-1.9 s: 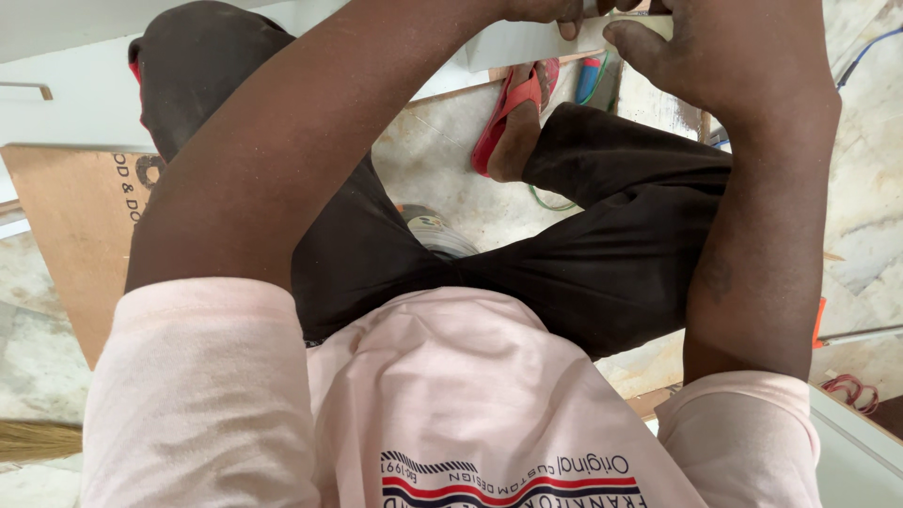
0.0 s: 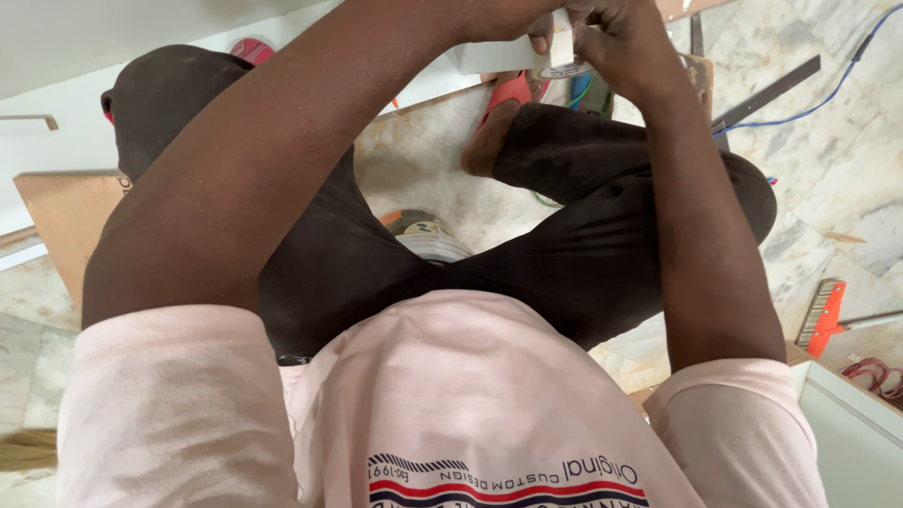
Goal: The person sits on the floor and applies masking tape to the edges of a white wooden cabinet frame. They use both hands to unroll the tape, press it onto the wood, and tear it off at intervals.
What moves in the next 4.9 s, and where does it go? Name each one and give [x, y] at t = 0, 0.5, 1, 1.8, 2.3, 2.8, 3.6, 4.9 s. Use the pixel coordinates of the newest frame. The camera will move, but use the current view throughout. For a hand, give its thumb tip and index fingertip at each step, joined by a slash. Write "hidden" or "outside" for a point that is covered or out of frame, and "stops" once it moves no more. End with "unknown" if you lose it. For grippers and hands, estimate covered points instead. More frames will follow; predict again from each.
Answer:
roll of cream masking tape: [563, 48] [569, 51] [573, 62] [575, 93] [553, 82] [539, 93] [553, 88] [606, 24]
left hand: [576, 3]/[559, 27] [604, 11]/[571, 24] [573, 43]/[568, 45] [558, 49]/[567, 31] [559, 45]/[569, 23] [533, 64]/[547, 17] [537, 2]/outside [566, 20]/outside
right hand: [564, 32]/[570, 38] [574, 29]/[570, 19] [565, 40]/[566, 38] [575, 28]/[563, 37] [590, 23]/[573, 15] [567, 48]/[552, 37] [599, 9]/[550, 27] [584, 3]/outside

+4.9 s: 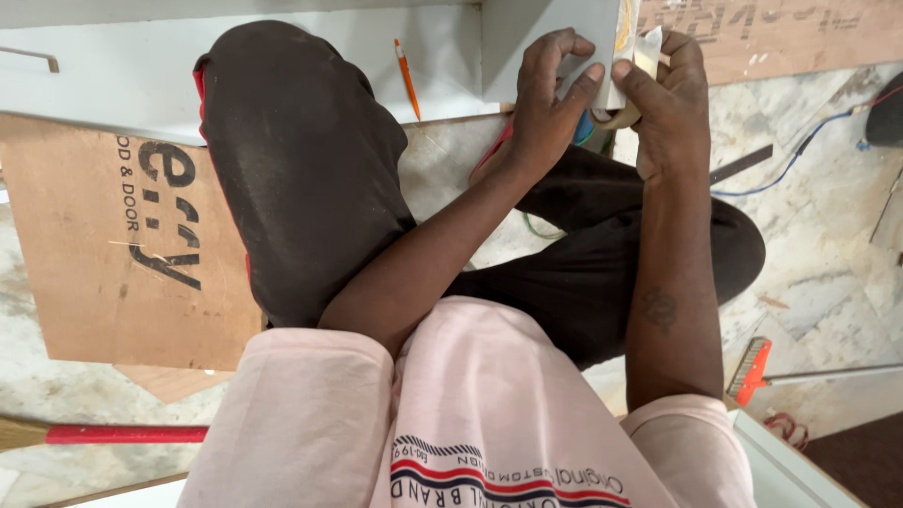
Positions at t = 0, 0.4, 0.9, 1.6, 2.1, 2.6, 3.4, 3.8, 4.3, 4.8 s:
roll of cream masking tape: [631, 85] [624, 89] [624, 89] [632, 88] [635, 85] [638, 83] [665, 70] [662, 73] [663, 70] [693, 35]
left hand: [593, 73]/[582, 47] [614, 47]/[588, 41] outside [623, 48]/[593, 36] outside outside [624, 69]/[617, 51] [624, 67]/[604, 40] outside/[580, 15] [591, 38]/outside
right hand: [618, 62]/[645, 33] [614, 71]/[639, 36] [613, 71]/[640, 36] [621, 67]/[649, 34] [618, 67]/[648, 36] [625, 64]/[652, 32] [669, 58]/[690, 20] [657, 60]/[683, 21] [673, 48]/[685, 22] [702, 26]/outside

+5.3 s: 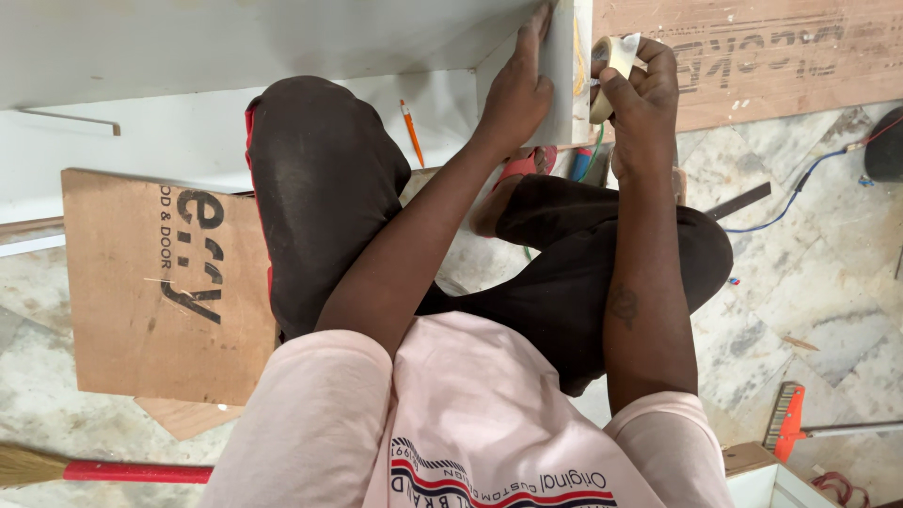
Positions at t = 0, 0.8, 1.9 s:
roll of cream masking tape: [608, 79] [616, 46] [633, 76]
left hand: [537, 83]/[535, 13] [538, 82]/[538, 23] [523, 36]/[516, 43]
right hand: [609, 69]/[626, 43] [619, 41]/outside [644, 59]/[638, 31]

